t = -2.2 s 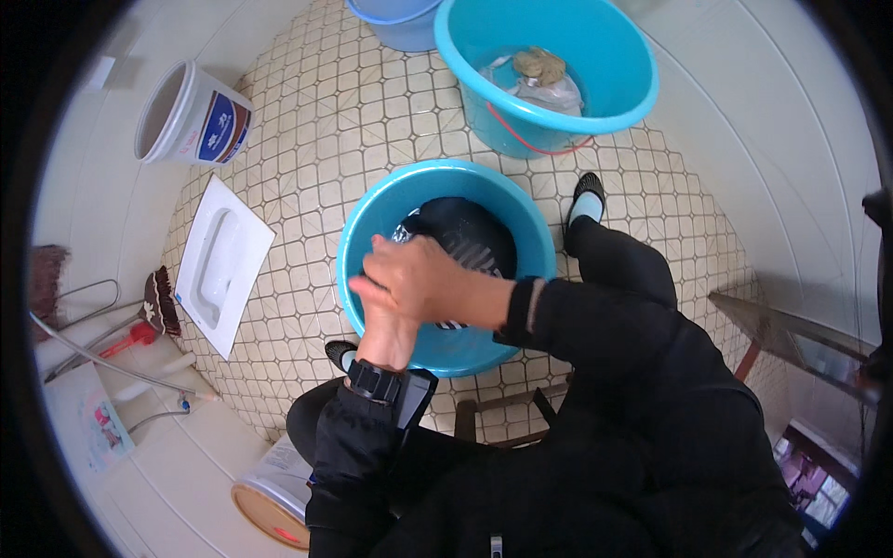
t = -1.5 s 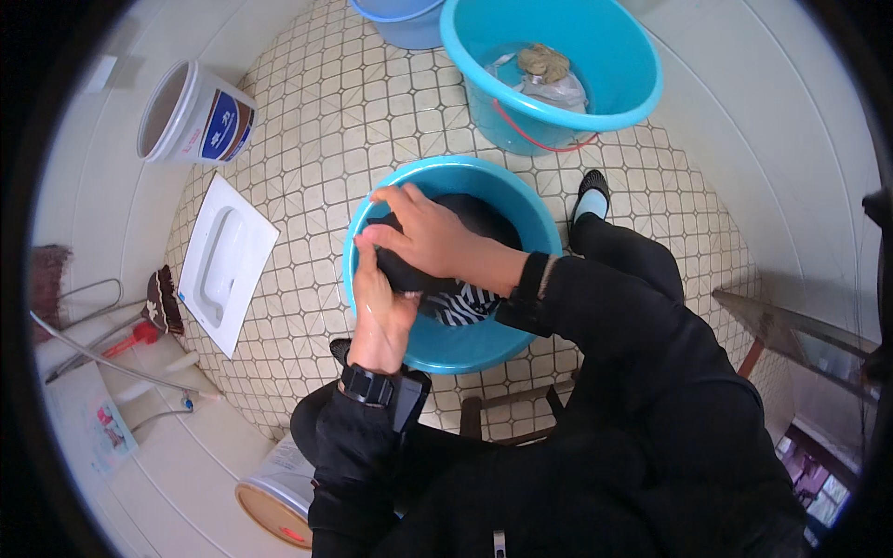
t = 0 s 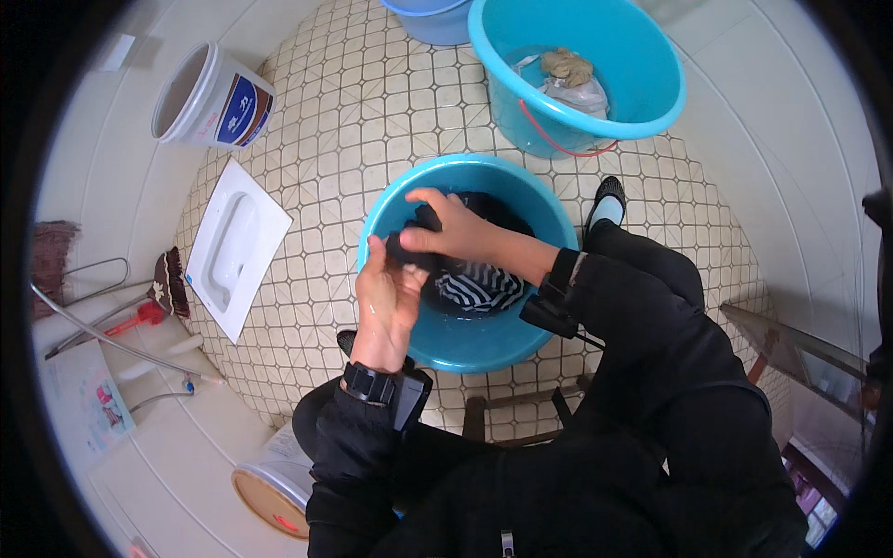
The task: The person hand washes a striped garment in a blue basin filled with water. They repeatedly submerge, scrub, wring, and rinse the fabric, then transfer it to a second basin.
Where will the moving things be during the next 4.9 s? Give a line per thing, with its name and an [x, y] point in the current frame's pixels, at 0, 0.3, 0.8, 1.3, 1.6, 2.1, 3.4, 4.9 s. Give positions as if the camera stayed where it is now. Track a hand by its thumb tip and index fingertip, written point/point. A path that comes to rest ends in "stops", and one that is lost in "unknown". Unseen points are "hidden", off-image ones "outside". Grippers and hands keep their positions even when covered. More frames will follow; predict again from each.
small black garment: [414, 246] [435, 217] [428, 275] [432, 252] [436, 240] [473, 220] [419, 274] hidden
left hand: [369, 236]/[401, 229] [385, 229]/[412, 230] [401, 249]/[421, 235] [394, 239]/[415, 243] [413, 253]/[398, 254] [411, 265]/[416, 255] [386, 233]/[418, 226] [390, 240]/[422, 237]
right hand: [400, 245]/[414, 213] [420, 224]/[427, 203] [396, 252]/[411, 246] [424, 217]/[452, 210] [454, 250]/[451, 217] [474, 245]/[456, 216] [396, 245]/[407, 242] [393, 276]/[411, 273]

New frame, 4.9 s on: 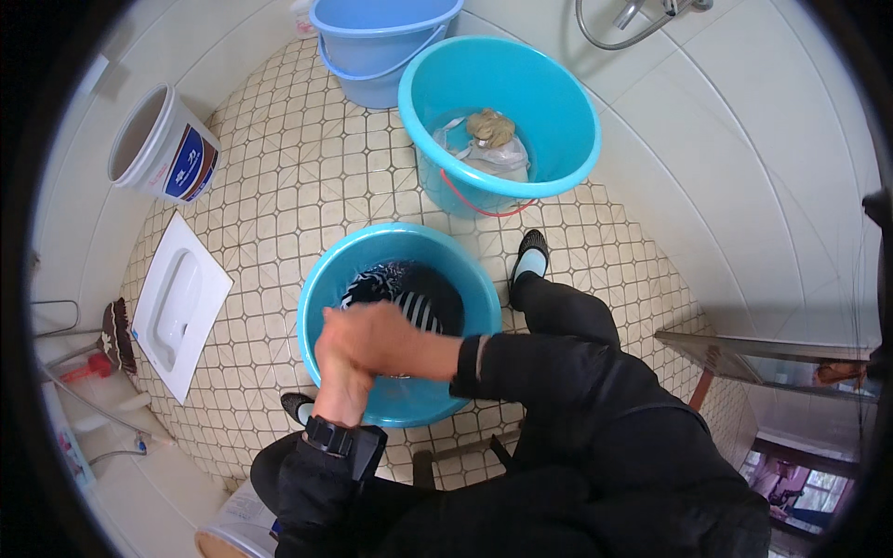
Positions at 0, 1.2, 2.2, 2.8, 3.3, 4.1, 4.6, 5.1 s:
small black garment: hidden hidden [359, 329] [367, 332] [366, 290] [373, 339] [375, 293] [374, 357]
left hand: [326, 306]/[355, 302] [325, 298]/[356, 300] [328, 302]/[360, 298] [324, 306]/[357, 302] [322, 293]/[357, 293] [340, 316]/[366, 306] [320, 293]/[362, 289] [346, 314]/[374, 300]
right hand: [331, 340]/[347, 337] [334, 356]/[341, 346] [340, 332]/[347, 326] [347, 302]/[362, 287] [355, 275]/[360, 277] [343, 313]/[355, 302] [364, 273]/[367, 265] [354, 329]/[358, 320]

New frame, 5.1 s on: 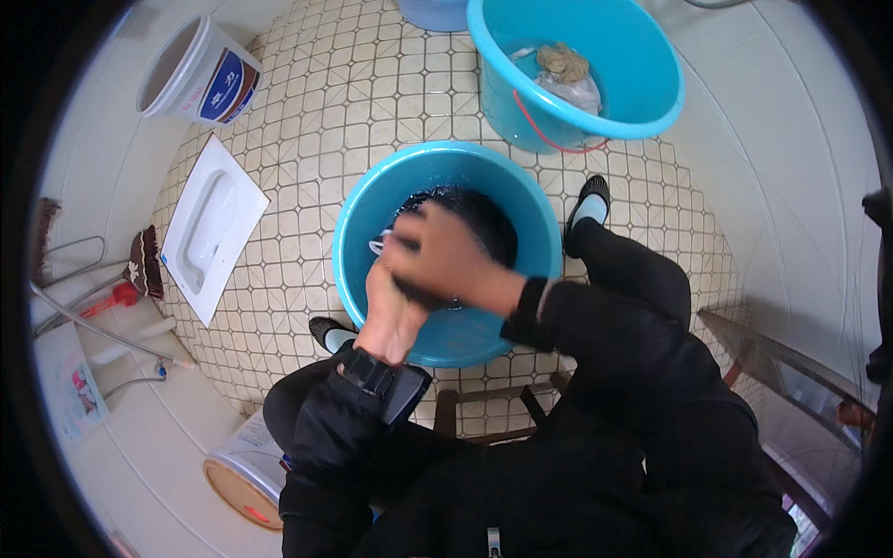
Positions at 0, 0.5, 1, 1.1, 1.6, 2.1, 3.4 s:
small black garment: [414, 287] [426, 273] [426, 244] [446, 219] [443, 218] [423, 257] [424, 213]
left hand: [389, 237]/[422, 224] [383, 244]/[409, 233] [384, 246]/[383, 245] [386, 246]/[387, 242] [405, 230]/[412, 226] [379, 208]/[433, 205] [367, 228]/[376, 233]
right hand: [397, 255]/[402, 245] [404, 234]/[415, 218] [430, 235]/[443, 206] [436, 240]/[445, 212] [439, 207]/[448, 195] [407, 269]/[404, 264] [431, 168]/[426, 165]

